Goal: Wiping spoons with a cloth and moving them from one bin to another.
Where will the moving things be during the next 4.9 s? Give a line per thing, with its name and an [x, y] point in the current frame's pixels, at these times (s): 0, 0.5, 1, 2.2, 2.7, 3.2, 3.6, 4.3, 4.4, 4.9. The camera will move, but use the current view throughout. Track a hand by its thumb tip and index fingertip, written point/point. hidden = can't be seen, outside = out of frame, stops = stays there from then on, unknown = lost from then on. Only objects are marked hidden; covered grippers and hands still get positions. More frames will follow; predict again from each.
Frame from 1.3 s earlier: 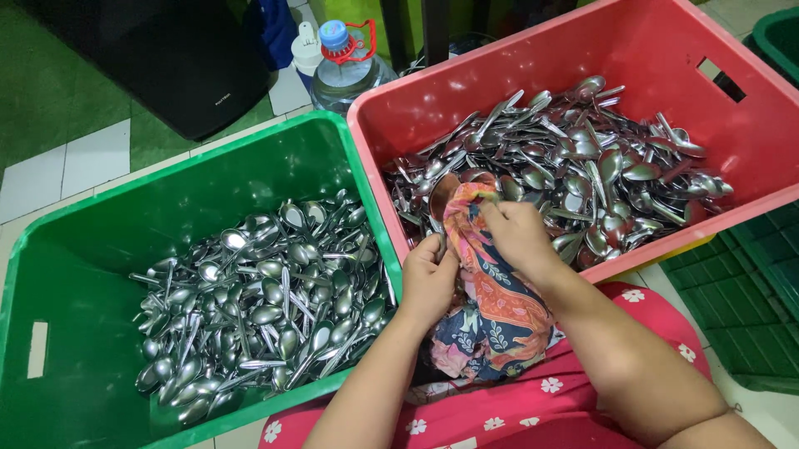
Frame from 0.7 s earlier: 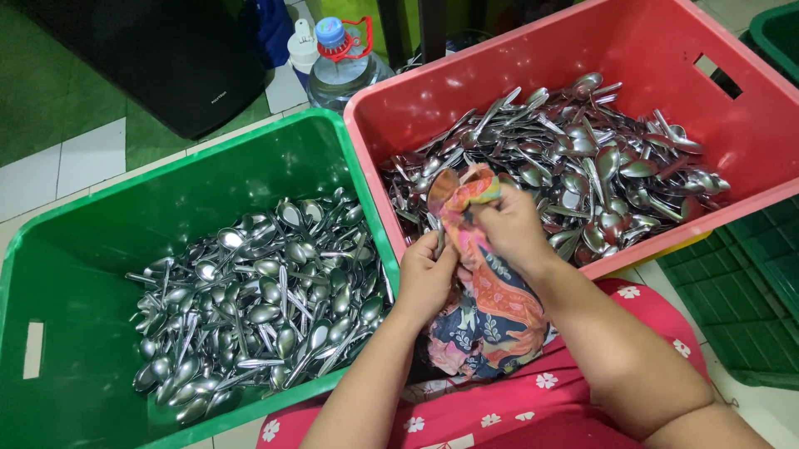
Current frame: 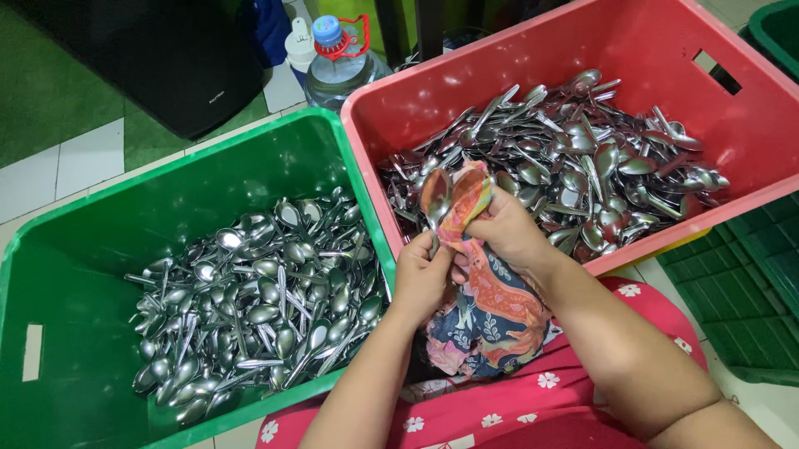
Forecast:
floral patterned cloth: [487, 293] [489, 286] [486, 289] [483, 299] [500, 280] [499, 282] [486, 299] [487, 306] [487, 298] [488, 290]
metal spoon: [458, 212] [472, 211] [462, 212] [455, 215] [498, 190] [502, 186] [487, 171] hidden hidden hidden
metal spoon: [434, 224] [442, 226] [438, 224] [427, 227] [440, 229] [434, 230] [425, 229] [432, 228] [431, 228] [458, 228]
left hand: [453, 240]/[459, 248] [458, 242]/[463, 251] [453, 242]/[459, 250] [450, 242]/[457, 250] [451, 246]/[460, 244] [457, 244]/[458, 246] [449, 238]/[451, 250] [446, 239]/[456, 250] [436, 237]/[459, 246] [454, 247]/[473, 265]
right hand: [461, 231]/[459, 201] [481, 191]/[478, 182] [464, 225]/[465, 183] [460, 235]/[448, 217] [506, 182]/[502, 167] [499, 183]/[496, 172] [465, 237]/[454, 213] [443, 239]/[448, 211] [459, 210]/[463, 196] [487, 198]/[472, 209]

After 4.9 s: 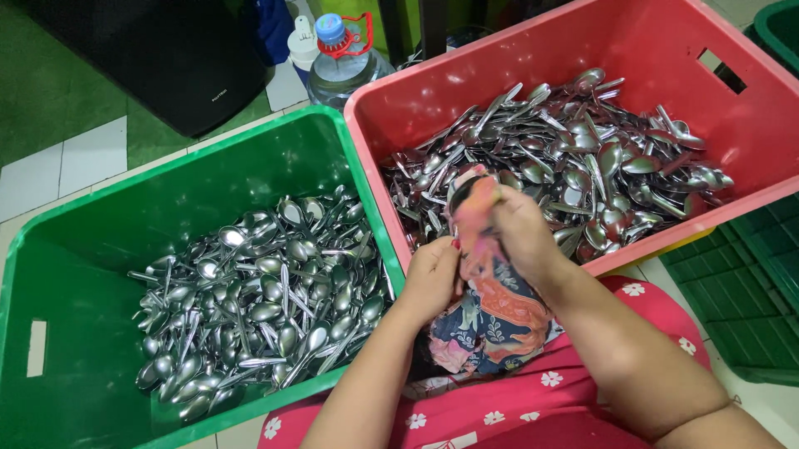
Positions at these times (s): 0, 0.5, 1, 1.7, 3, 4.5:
metal spoon: [459, 227] [464, 227] [475, 221] [469, 224] [458, 202] [511, 167]
left hand: [456, 246]/[475, 264] [457, 255]/[467, 279] [460, 246]/[477, 259] [454, 244]/[471, 260] [449, 245]/[463, 258] [452, 239]/[450, 255]
right hand: [488, 197]/[474, 208] [468, 221]/[464, 195] [502, 177]/[481, 190] [475, 198]/[474, 179] [458, 219]/[456, 203] [469, 230]/[456, 204]

